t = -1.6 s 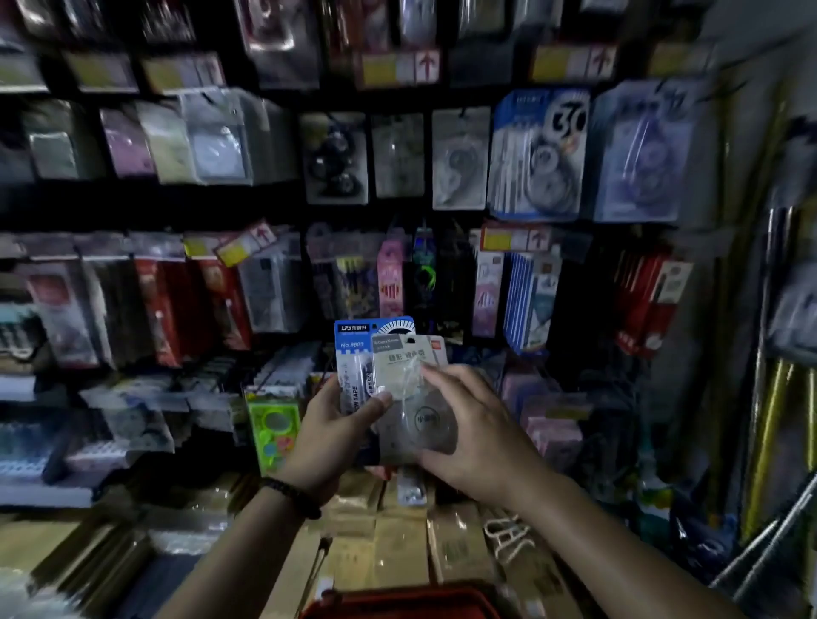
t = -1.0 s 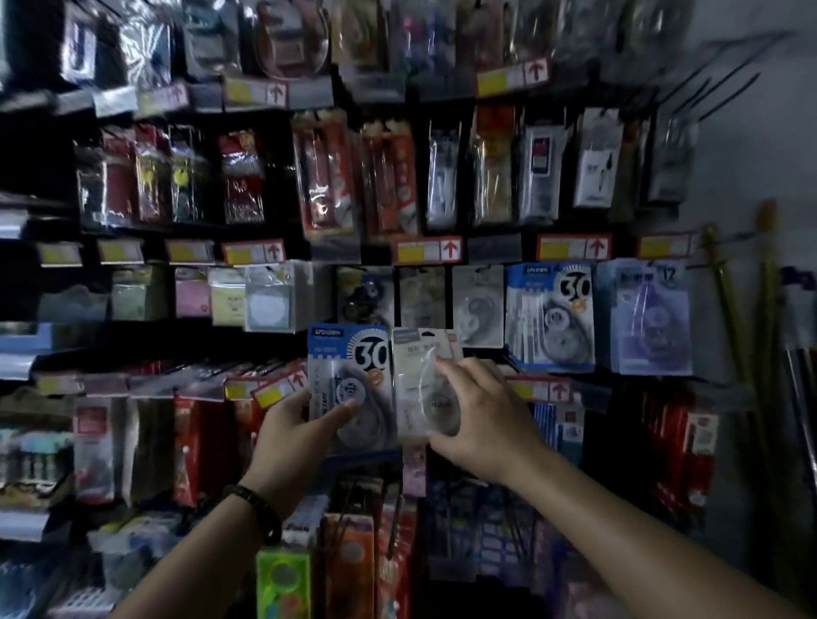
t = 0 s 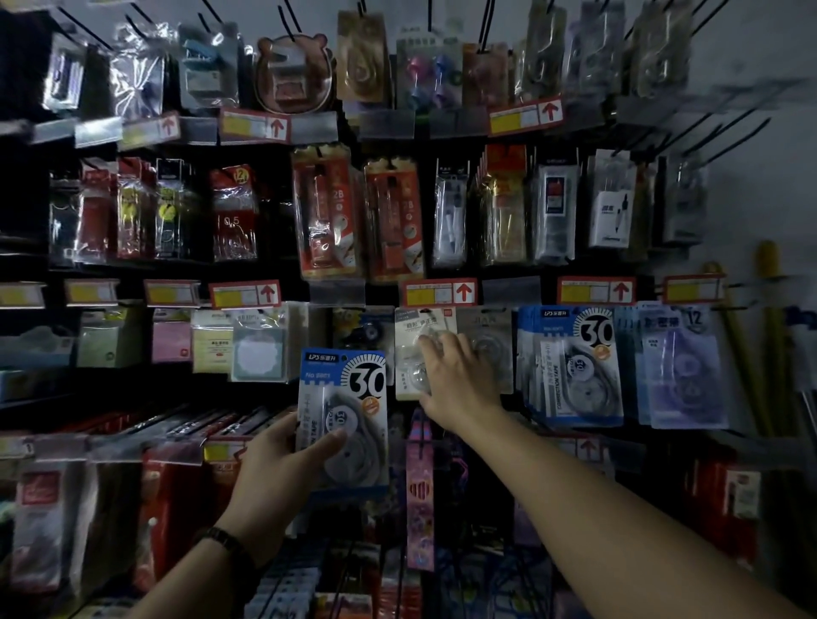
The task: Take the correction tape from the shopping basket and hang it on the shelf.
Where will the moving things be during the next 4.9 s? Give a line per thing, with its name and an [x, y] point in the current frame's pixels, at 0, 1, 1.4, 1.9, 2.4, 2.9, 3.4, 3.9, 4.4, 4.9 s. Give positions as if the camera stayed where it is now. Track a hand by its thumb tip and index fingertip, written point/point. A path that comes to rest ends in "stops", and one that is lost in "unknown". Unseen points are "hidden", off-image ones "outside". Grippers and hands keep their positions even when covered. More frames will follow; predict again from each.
blue 30 correction tape pack: [343, 422] [565, 390] [584, 364] [578, 364] [572, 364] [580, 366] stops
left hand: [342, 431]/[342, 417] [540, 430]/[518, 396] [537, 441]/[530, 427] [533, 446]/[532, 435] [517, 478]/[514, 468] outside outside outside outside outside
right hand: [424, 390]/[425, 337] [550, 439]/[563, 365] [578, 407]/[585, 343] [576, 400]/[578, 337] [578, 419]/[578, 363] outside outside outside outside outside

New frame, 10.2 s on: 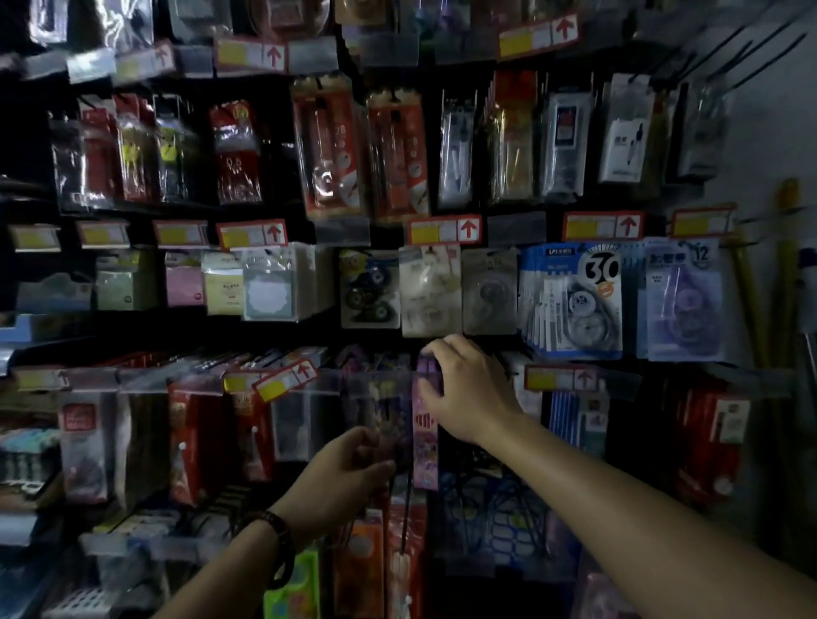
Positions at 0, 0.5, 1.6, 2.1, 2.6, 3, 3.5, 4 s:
left hand: [390, 462]/[389, 455] outside outside outside outside outside outside outside
right hand: [419, 375]/[424, 353] outside outside outside outside outside outside outside

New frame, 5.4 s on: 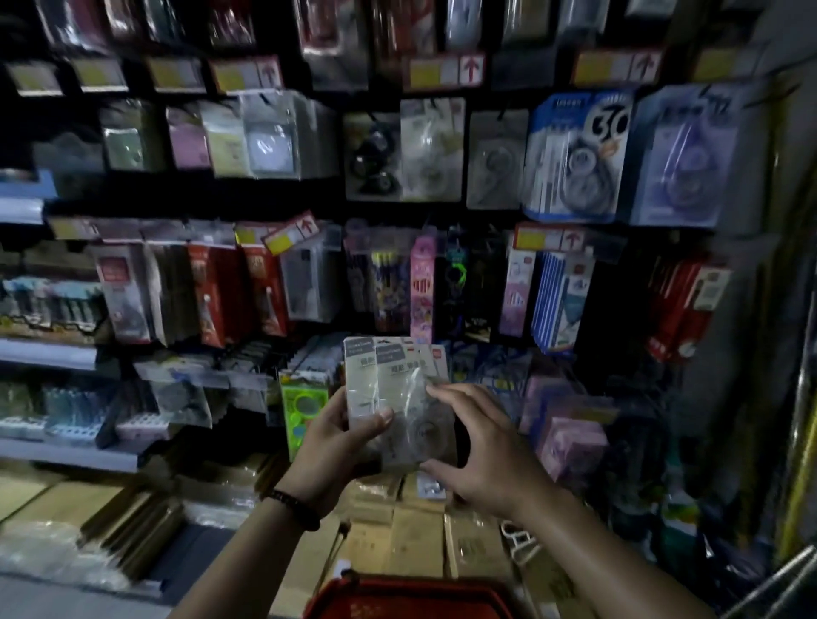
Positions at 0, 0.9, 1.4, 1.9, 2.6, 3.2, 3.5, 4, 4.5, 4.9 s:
white correction tape pack: [416, 408] [431, 153] [426, 148] [426, 141] [431, 106] hidden hidden hidden hidden hidden
white correction tape pack: [366, 393] [330, 172] [340, 166] [362, 175] [415, 169] [430, 157] [430, 155] [430, 155] hidden hidden
left hand: [387, 419]/[382, 389] [339, 191]/[321, 177] [344, 177]/[332, 166] [357, 181]/[351, 172] [389, 205]/[374, 183] [388, 215]/[380, 203] [374, 227]/[368, 229] [382, 377]/[378, 372] [351, 575]/[348, 567] outside
right hand: [422, 461]/[429, 383] [429, 210]/[440, 144] [428, 200]/[435, 139] [418, 174]/[428, 127] [415, 208]/[424, 138] [435, 196]/[428, 139] [432, 200]/[431, 153] [452, 343]/[457, 318] [446, 565]/[448, 549] outside

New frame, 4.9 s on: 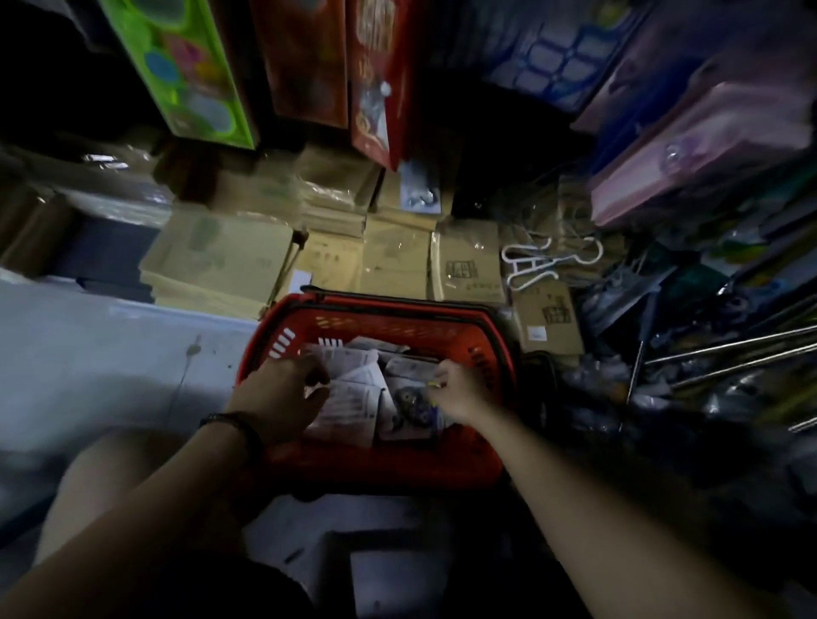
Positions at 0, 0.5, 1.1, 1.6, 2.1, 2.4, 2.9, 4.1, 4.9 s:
yellow and blue 96 correction tape pack: [414, 407] [418, 395] [415, 383] [354, 416] [294, 402] [292, 402] [283, 417] hidden hidden
left hand: [327, 389]/[328, 379] [348, 387]/[350, 380] [349, 401]/[349, 394] [348, 416]/[336, 390] [307, 389]/[285, 366] [307, 385]/[285, 363] [304, 379]/[317, 372] outside/[387, 11] unknown
right hand: [422, 393]/[432, 387] [428, 410]/[445, 394] [420, 388]/[424, 396] [379, 403]/[385, 391] [368, 406]/[376, 377] [364, 410]/[372, 385] [357, 395]/[361, 376] [540, 183]/outside unknown

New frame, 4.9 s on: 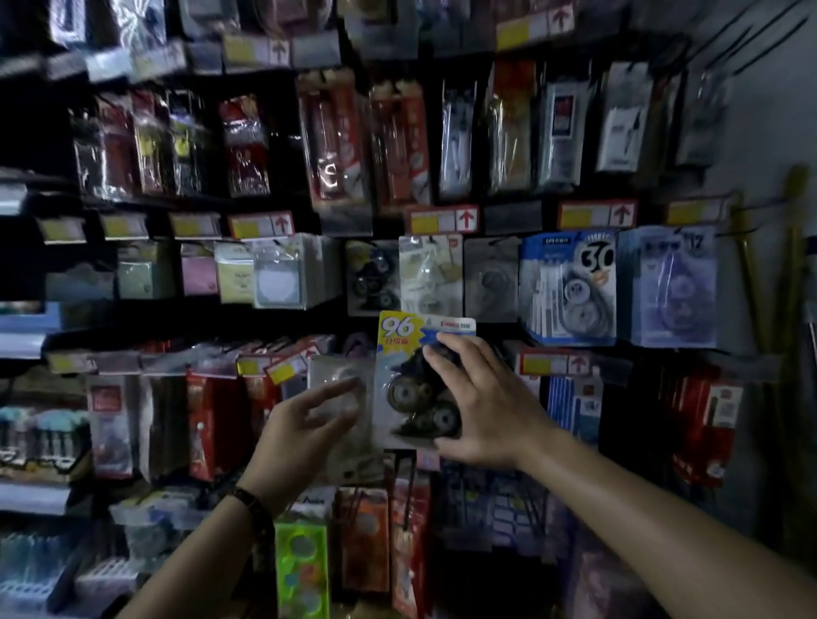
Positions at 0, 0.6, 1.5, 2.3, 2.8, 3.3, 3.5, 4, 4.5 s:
yellow and blue 96 correction tape pack: [424, 380] [363, 302] [341, 279] [349, 264] stops
white correction tape pack: [342, 416] [290, 342] [275, 332] [340, 299] [386, 321] [421, 297] [427, 286] stops
left hand: [353, 414]/[358, 382] [297, 368]/[254, 290] [279, 352]/[262, 326] [319, 342]/[315, 337] [358, 321]/[362, 320] [373, 302]/[354, 282] [380, 310]/[358, 282] [384, 333]/[365, 306] [385, 402]/[382, 385]
right hand: [430, 439]/[434, 346] [385, 360]/[372, 278] [364, 324]/[350, 261] [362, 289]/[376, 293] [393, 366]/[399, 272] [421, 350]/[426, 289] [424, 337]/[430, 284] [421, 323]/[428, 282] [425, 366]/[435, 343]

